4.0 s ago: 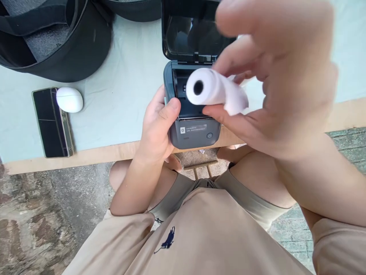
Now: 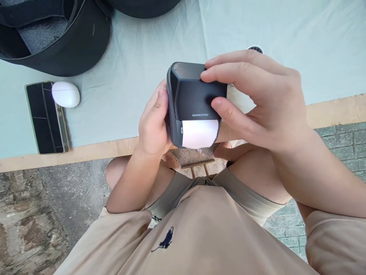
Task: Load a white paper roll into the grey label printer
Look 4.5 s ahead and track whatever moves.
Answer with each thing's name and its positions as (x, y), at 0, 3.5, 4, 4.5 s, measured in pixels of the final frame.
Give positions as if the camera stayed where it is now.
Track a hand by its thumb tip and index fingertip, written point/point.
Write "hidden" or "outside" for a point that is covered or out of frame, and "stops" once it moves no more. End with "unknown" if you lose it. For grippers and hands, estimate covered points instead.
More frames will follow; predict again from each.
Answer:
grey label printer: (197, 103) (198, 108) (198, 106) (192, 110)
thick white paper roll with narrow core: (200, 134) (283, 52) (284, 47) (286, 37)
thin white paper roll with wide core: (254, 51) hidden hidden (210, 89)
left hand: (160, 86)/(190, 83) (181, 92)/(194, 79) (183, 90)/(194, 77) (179, 91)/(194, 82)
right hand: (217, 101)/(201, 83) (273, 50)/(247, 42) unknown

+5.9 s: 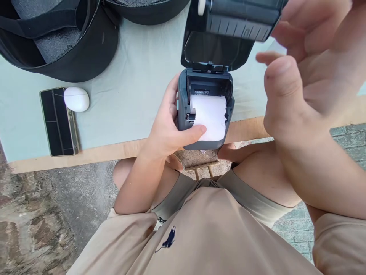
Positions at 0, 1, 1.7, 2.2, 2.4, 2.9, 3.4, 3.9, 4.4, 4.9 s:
thick white paper roll with narrow core: (296, 38) (296, 38) (296, 38) (296, 38) (296, 38) (296, 38) (296, 38) (296, 38) (302, 39) (338, 24)
thin white paper roll with wide core: (208, 115) (208, 135) (206, 135) (207, 108) (207, 108) (213, 112) (299, 54) (250, 76) stops
left hand: (207, 135)/(193, 76) (195, 95)/(196, 77) (170, 82)/(193, 70) (186, 93)/(194, 72) (188, 93)/(195, 73) (187, 107)/(197, 80) (188, 96)/(194, 75) stops

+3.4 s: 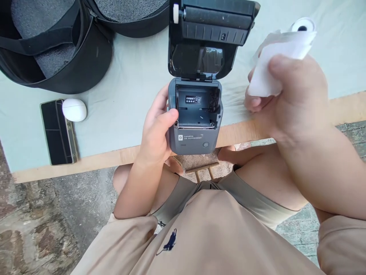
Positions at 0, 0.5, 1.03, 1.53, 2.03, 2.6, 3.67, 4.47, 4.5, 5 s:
thick white paper roll with narrow core: (303, 27) (303, 27) (282, 46) (310, 33) (211, 96) (188, 118) (200, 126) (201, 142) (200, 142) (198, 147)
thin white paper roll with wide core: (279, 61) (238, 81) stops
left hand: (176, 105)/(183, 84) (176, 109)/(183, 84) (177, 107)/(184, 83) (177, 106)/(184, 83) (176, 110)/(184, 86) (173, 112)/(182, 88) (197, 137)/(185, 84) (194, 138)/(186, 92) (191, 134)/(186, 92) (182, 114)/(189, 90)
right hand: (269, 58)/(260, 60) (225, 98)/(230, 74) (263, 68)/(282, 21) (310, 25)/outside (218, 117)/(215, 93) (201, 130)/(202, 130) unknown

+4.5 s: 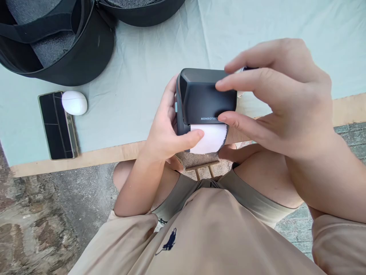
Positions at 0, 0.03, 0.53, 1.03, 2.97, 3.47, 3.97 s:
thick white paper roll with narrow core: (209, 138) (208, 138) (206, 143) (206, 141) hidden (304, 32) hidden
left hand: (202, 133)/(193, 86) (199, 130)/(194, 85) (191, 107)/(196, 83) (165, 87)/(197, 86) (180, 97)/(185, 76) (183, 93)/(191, 74) (186, 94)/(193, 76)
right hand: (223, 118)/(218, 93) (222, 119)/(217, 87) (221, 123)/(210, 89) (226, 116)/(210, 88) unknown

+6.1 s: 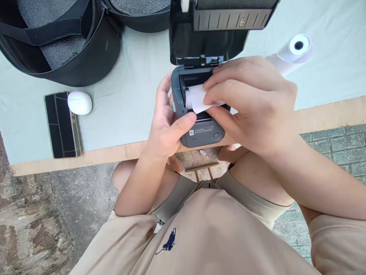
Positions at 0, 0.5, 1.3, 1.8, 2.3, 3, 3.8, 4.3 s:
grey label printer: (199, 105) (189, 94) (211, 100) (201, 106) (202, 103) (208, 106) (207, 109) (199, 104)
thin white paper roll with wide core: (201, 98) (191, 99) (211, 124) (200, 146) (205, 136) (210, 110) (209, 113) hidden
left hand: (196, 116)/(185, 78) (190, 106)/(181, 81) (202, 125)/(190, 75) (181, 113)/(192, 87) (158, 82)/(195, 81) (186, 92)/(198, 86) (192, 101)/(204, 87) (181, 91)/(191, 87)
right hand: (210, 100)/(212, 107) (199, 130)/(199, 120) (247, 105)/(236, 49) (204, 130)/(207, 66) (216, 102)/(213, 41) (250, 102)/(238, 57) (211, 112)/(209, 109) unknown

